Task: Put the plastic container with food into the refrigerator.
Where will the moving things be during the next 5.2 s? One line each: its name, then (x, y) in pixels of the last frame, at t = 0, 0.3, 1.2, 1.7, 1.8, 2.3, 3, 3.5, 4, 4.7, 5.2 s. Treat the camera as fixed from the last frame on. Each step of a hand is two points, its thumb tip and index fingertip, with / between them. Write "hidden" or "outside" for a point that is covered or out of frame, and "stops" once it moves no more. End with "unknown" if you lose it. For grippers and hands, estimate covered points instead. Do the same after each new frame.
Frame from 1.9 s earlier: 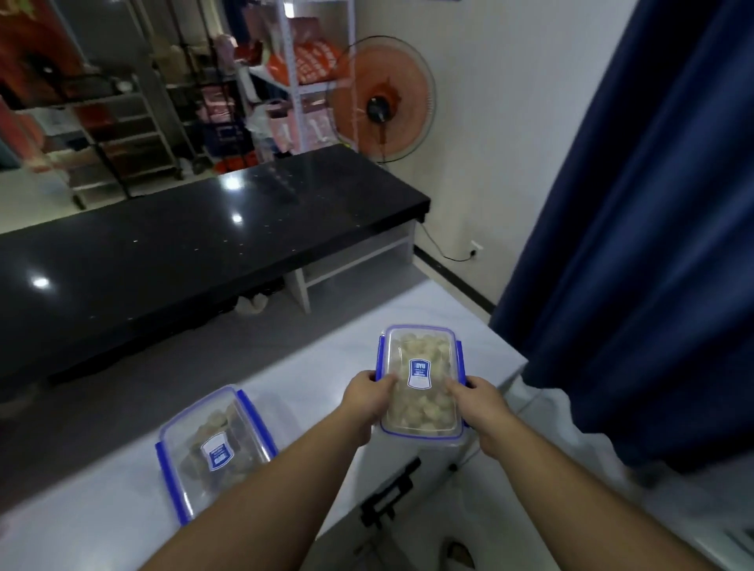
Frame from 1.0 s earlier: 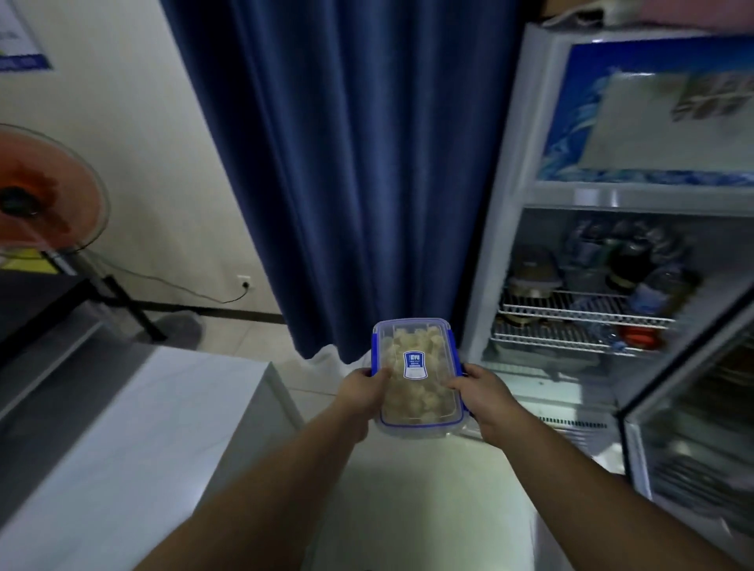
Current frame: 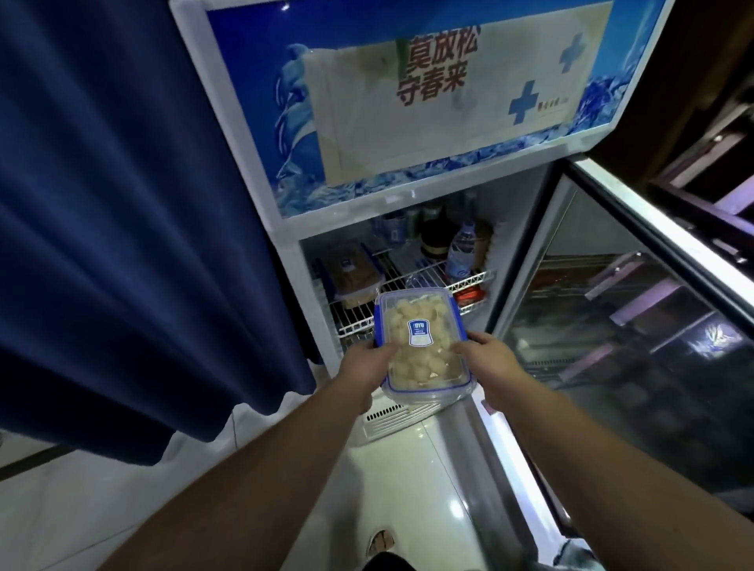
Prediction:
clear blue-clip container of pale food balls: (422, 343) (427, 311) (411, 258) (403, 259) stops
left hand: (397, 347)/(395, 345) (406, 313)/(404, 315) (396, 264)/(388, 266) (391, 259)/(386, 266) (390, 263)/(385, 267) (386, 273)/(385, 278) (401, 292)/(391, 283) (372, 350)/(351, 338) (252, 517)/(215, 510) outside unknown
right hand: (453, 349)/(451, 335) (453, 314)/(458, 303) (441, 266)/(435, 263) (425, 265)/(423, 259) (423, 265)/(424, 257) (419, 266)/(421, 261) (423, 287)/(426, 262) (382, 331)/(379, 309) (272, 459)/(256, 425) outside unknown

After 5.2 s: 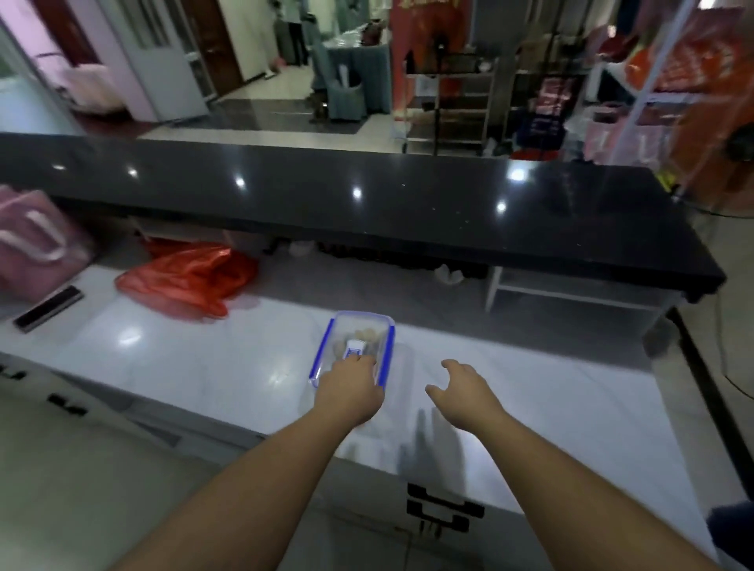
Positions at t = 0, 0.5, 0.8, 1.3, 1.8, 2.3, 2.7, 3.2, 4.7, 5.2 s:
clear blue-clip container of grayish food: (355, 350) (359, 364) (366, 370) (369, 368) (386, 374) (469, 451) outside outside hidden hidden
left hand: (377, 384)/(373, 361) (326, 345)/(318, 333) (327, 334)/(316, 324) (332, 345)/(328, 348) (351, 347)/(349, 348) (434, 423)/(431, 423) outside outside unknown
right hand: (429, 383)/(446, 359) (377, 344)/(386, 334) (368, 333)/(388, 322) (366, 353)/(381, 360) (393, 371)/(397, 373) (487, 479)/(480, 477) outside outside unknown

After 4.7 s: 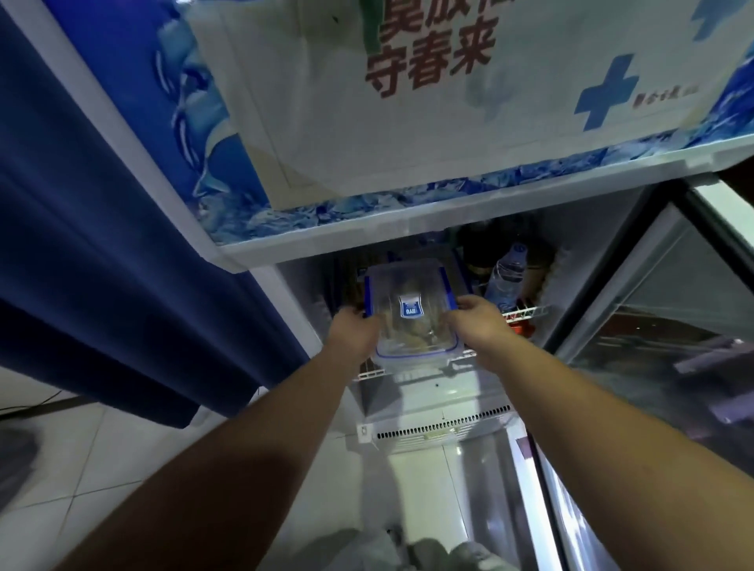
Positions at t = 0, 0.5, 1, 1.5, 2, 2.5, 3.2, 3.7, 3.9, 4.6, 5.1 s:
clear blue-clip container of grayish food: (411, 312) (390, 271) (380, 260) (380, 261) stops
glass refrigerator door: (666, 353) (666, 353) (666, 353) (666, 353) (666, 353) (666, 353) (666, 353) (666, 353) (666, 353) (690, 506) (571, 481)
left hand: (385, 317)/(379, 316) (363, 275)/(357, 276) (361, 271)/(355, 271) (379, 269)/(369, 258) (389, 315)/(374, 299) (359, 372)/(362, 339) (525, 554)/(527, 497) outside outside outside (460, 551)/(479, 516)
right hand: (442, 317)/(445, 306) (416, 281)/(415, 286) (405, 268)/(404, 254) (417, 279)/(417, 280) (434, 314)/(449, 285) (478, 383)/(507, 354) outside outside outside outside outside

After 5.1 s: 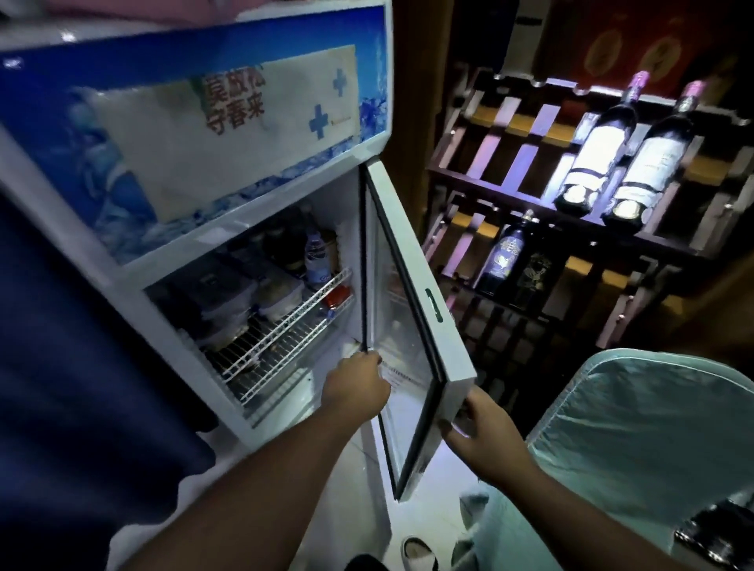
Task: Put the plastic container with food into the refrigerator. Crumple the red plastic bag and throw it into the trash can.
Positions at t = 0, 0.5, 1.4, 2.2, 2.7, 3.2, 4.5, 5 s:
glass refrigerator door: (409, 330) (324, 331) (309, 282) (299, 290) (273, 349) hidden hidden hidden
left hand: (380, 378)/(379, 362) (240, 424)/(234, 405) (152, 429)/(140, 423) (148, 434)/(131, 428) outside unknown
right hand: (438, 421)/(438, 397) (296, 421)/(316, 400) (208, 347)/(213, 352) (210, 336)/(206, 340) (144, 468)/(137, 442) outside unknown

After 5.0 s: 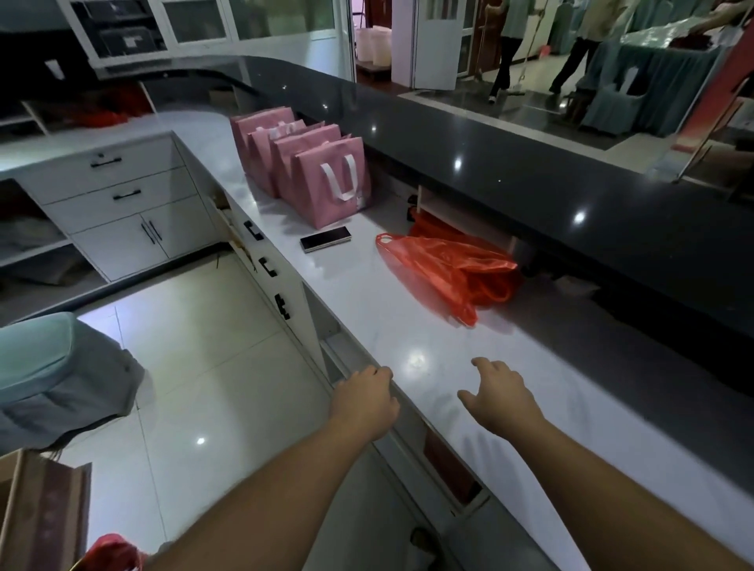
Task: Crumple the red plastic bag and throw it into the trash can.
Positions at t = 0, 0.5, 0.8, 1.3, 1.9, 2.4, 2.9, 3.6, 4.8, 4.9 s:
red plastic bag: (451, 268) (451, 268) (451, 268) (450, 269) (449, 284) (447, 294) (444, 294) (452, 278) (446, 256) (449, 265)
left hand: (391, 393)/(387, 375) (412, 311)/(408, 295) (436, 285)/(437, 273) (437, 247)/(449, 228) (423, 266)/(450, 239) (425, 267)/(437, 260) (417, 266)/(426, 259) (442, 245)/(458, 244) (436, 223)/(444, 214) (430, 242)/(447, 230)
right hand: (461, 388)/(477, 358) (458, 303)/(470, 287) (462, 286)/(477, 268) (445, 247)/(469, 231) (438, 274)/(474, 257) (451, 282)/(465, 279) (441, 281)/(453, 276) (443, 240)/(454, 237) (452, 209)/(427, 224) (443, 210)/(432, 230)

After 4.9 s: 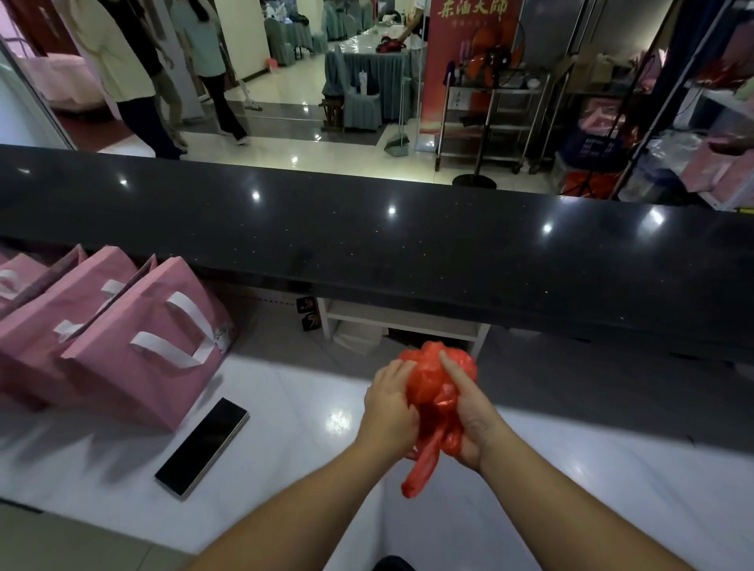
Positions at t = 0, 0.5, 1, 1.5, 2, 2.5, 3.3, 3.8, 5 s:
red plastic bag: (435, 394) (449, 375) (409, 397) (403, 432) (370, 554) outside hidden hidden outside
left hand: (415, 392)/(429, 363) (416, 383)/(433, 397) (413, 382)/(411, 380) (390, 429)/(393, 405) outside/(333, 556) outside unknown
right hand: (434, 355)/(416, 380) (445, 360)/(440, 356) (404, 414)/(411, 370) (395, 437)/(389, 397) (372, 550)/(350, 530) outside unknown

